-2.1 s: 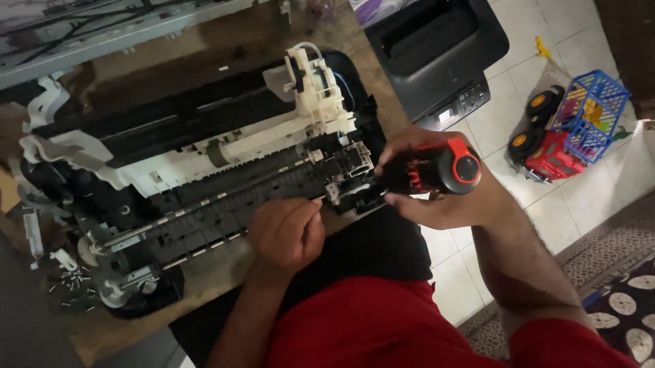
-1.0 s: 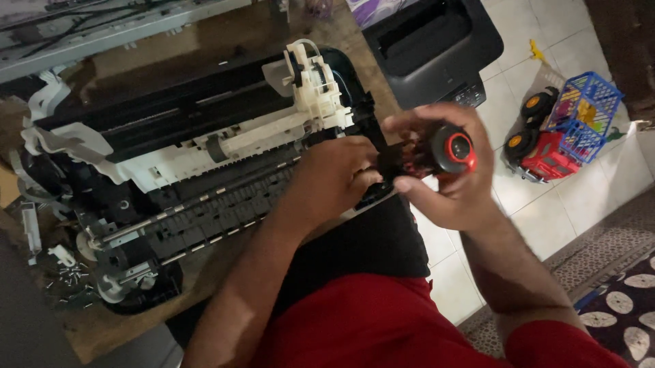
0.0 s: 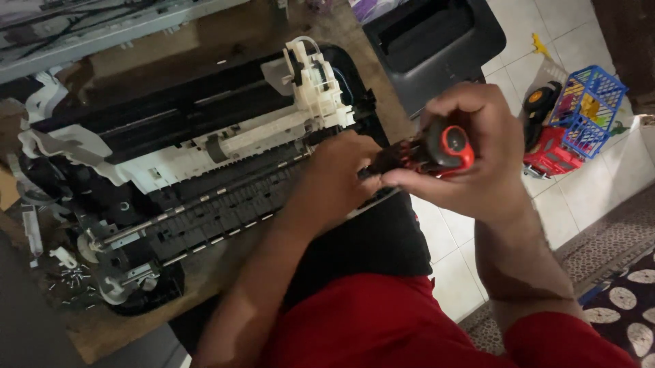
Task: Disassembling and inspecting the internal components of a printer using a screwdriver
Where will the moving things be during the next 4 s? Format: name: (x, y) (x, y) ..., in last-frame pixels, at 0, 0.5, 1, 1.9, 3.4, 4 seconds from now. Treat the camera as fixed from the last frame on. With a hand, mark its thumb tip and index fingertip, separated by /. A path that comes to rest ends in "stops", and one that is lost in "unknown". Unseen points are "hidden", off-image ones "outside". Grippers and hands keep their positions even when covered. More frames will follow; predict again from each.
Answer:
red and black multi-bit screwdriver: (422, 154) (435, 157) (428, 147) (416, 158) (420, 161) (423, 165)
left hand: (390, 188)/(386, 168) (390, 179)/(393, 169) (392, 180)/(382, 161) (381, 176)/(386, 169) (296, 239)/(308, 238) (299, 240)/(310, 235)
right hand: (386, 181)/(437, 113) (398, 181)/(425, 109) (389, 171)/(420, 115) (388, 197)/(406, 146) (405, 186)/(411, 133) (415, 182)/(402, 114)

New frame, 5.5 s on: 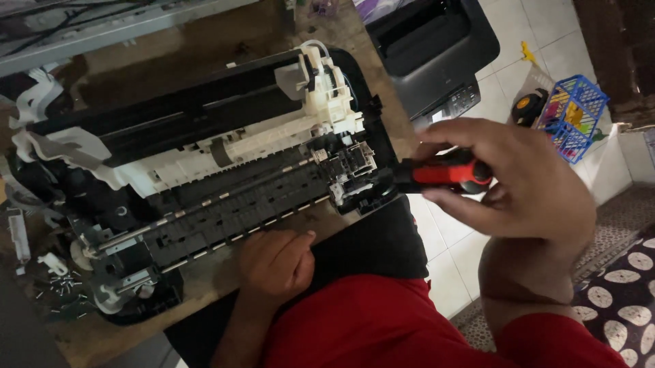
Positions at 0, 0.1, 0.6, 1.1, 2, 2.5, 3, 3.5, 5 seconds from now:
red and black multi-bit screwdriver: (435, 173) (437, 166) (434, 169) (436, 164) (432, 174) (437, 176) (479, 167) (377, 256) (303, 226)
left hand: (299, 241)/(311, 240) (300, 241)/(310, 240) (299, 240)/(312, 238) (301, 239)/(311, 239) (300, 239)/(310, 238) (301, 245)/(311, 235) (296, 253)/(305, 242) (316, 280)/(304, 256) (229, 275)/(234, 268)
right hand: (426, 191)/(425, 137) (411, 193)/(427, 131) (407, 202)/(430, 127) (410, 192)/(426, 124) (408, 197)/(438, 152) (407, 189)/(446, 148) (468, 177)/(466, 149) (386, 279)/(399, 233) (305, 235)/(312, 231)

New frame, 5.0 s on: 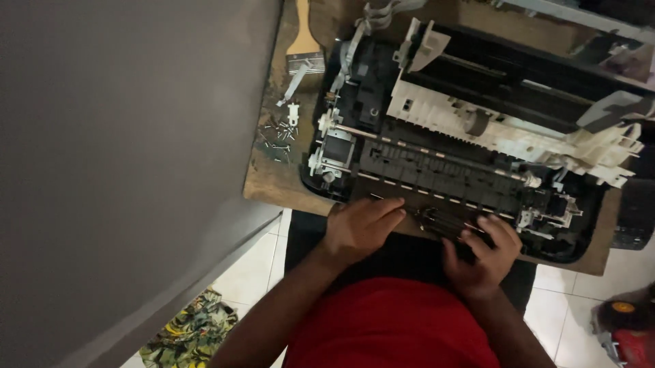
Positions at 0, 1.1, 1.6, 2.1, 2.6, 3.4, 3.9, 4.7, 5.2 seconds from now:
left hand: (400, 213)/(405, 211) (395, 207)/(399, 215) (394, 210)/(399, 214) (396, 205)/(397, 214) (324, 186)/(321, 174) (283, 143)/(283, 138) (286, 139)/(287, 127) (282, 138)/(281, 137) (284, 154)/(285, 151)
right hand: (446, 232)/(462, 233) (452, 226)/(452, 239) (453, 227)/(452, 238) (454, 229)/(454, 242) stops

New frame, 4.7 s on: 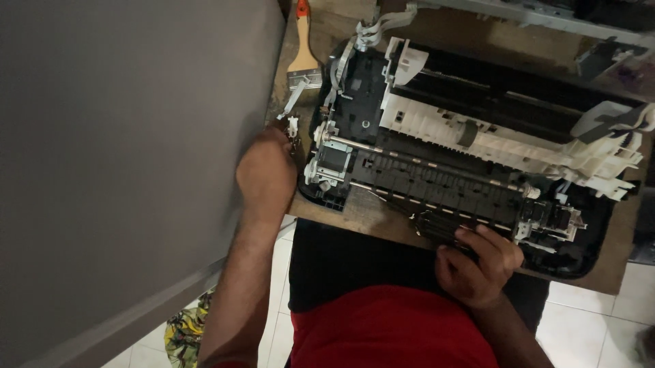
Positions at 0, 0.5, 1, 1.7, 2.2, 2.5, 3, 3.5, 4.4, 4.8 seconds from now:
red and black multi-bit screwdriver: (444, 226) (445, 226) (452, 229) (467, 230) stops
small metal screw: hidden hidden (345, 189) (476, 253) (510, 281) (508, 285) (504, 280) (510, 281) (560, 249) (560, 247)
left hand: (284, 147)/(284, 147) (276, 163)/(277, 160) (340, 185)/(345, 178) (471, 247)/(472, 248) (509, 278)/(506, 278) (508, 283)/(504, 283) (504, 281)/(498, 283) (506, 284)/(504, 283) (492, 286)/(495, 287) (491, 286)/(495, 286)
right hand: (445, 243)/(445, 256) (443, 248)/(450, 256) (454, 267)/(486, 260) (478, 288)/(490, 288) (503, 284)/(514, 280) (506, 289)/(510, 285) (508, 289)/(508, 277) (512, 292)/(512, 282) (564, 252)/(567, 248) (564, 250)/(567, 251)

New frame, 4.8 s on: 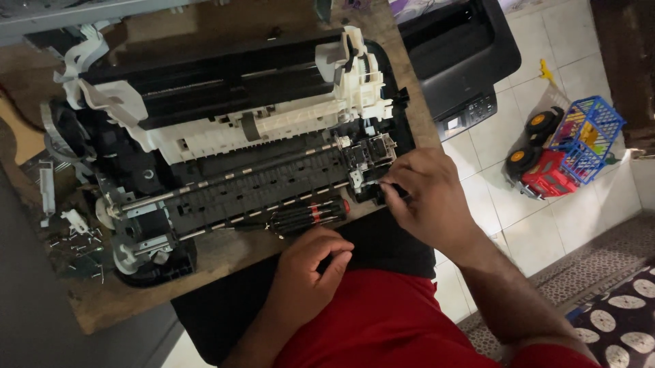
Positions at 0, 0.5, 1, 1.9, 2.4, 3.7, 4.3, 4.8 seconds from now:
wooden paintbrush with red-tipped handle: (24, 135) (24, 135) (24, 135) (24, 135) (24, 135) (24, 135) outside outside
small metal screw: (378, 181) (377, 182) (386, 178) (399, 174) hidden hidden hidden hidden
left hand: (348, 252)/(353, 248) (348, 252)/(353, 248) (366, 231)/(371, 227) (392, 177)/(382, 180) (383, 181)/(376, 186) (32, 210)/(39, 209) (19, 116)/(7, 122) outside
right hand: (381, 182)/(385, 181) (380, 182)/(384, 182) (387, 177)/(389, 174) (407, 170)/(407, 165) (413, 173)/(412, 165) (376, 210)/(377, 212) (387, 209)/(386, 210) (384, 214)/(383, 211)

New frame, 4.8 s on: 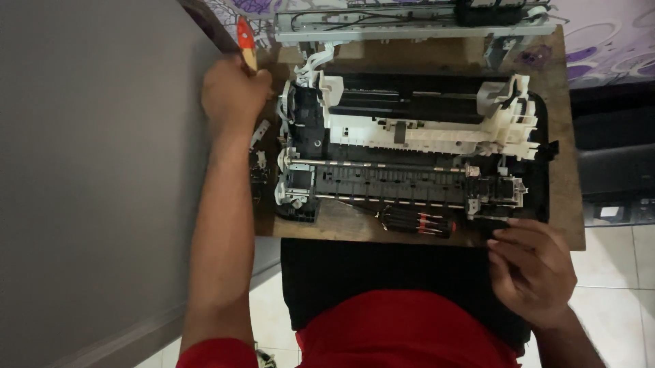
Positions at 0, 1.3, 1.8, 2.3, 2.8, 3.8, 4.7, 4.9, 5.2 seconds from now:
wooden paintbrush with red-tipped handle: (251, 63) (593, 225) (560, 218) (581, 207) (594, 181) (587, 203) (533, 198) (512, 206) (483, 201)
left hand: (260, 77)/(258, 74) (461, 218)/(466, 212) (440, 241)/(446, 234) (442, 231)/(448, 224) (444, 226)/(449, 203) (442, 224)/(451, 207) (442, 226)/(451, 208) (442, 226)/(448, 215) (448, 224)/(437, 231)
right hand: (491, 248)/(492, 245) (568, 234)/(574, 221) (550, 222)/(544, 220) (564, 221)/(557, 211) (565, 189)/(573, 187) (569, 209)/(567, 199) (503, 203)/(505, 188) (492, 213)/(492, 201) (469, 203)/(465, 185)

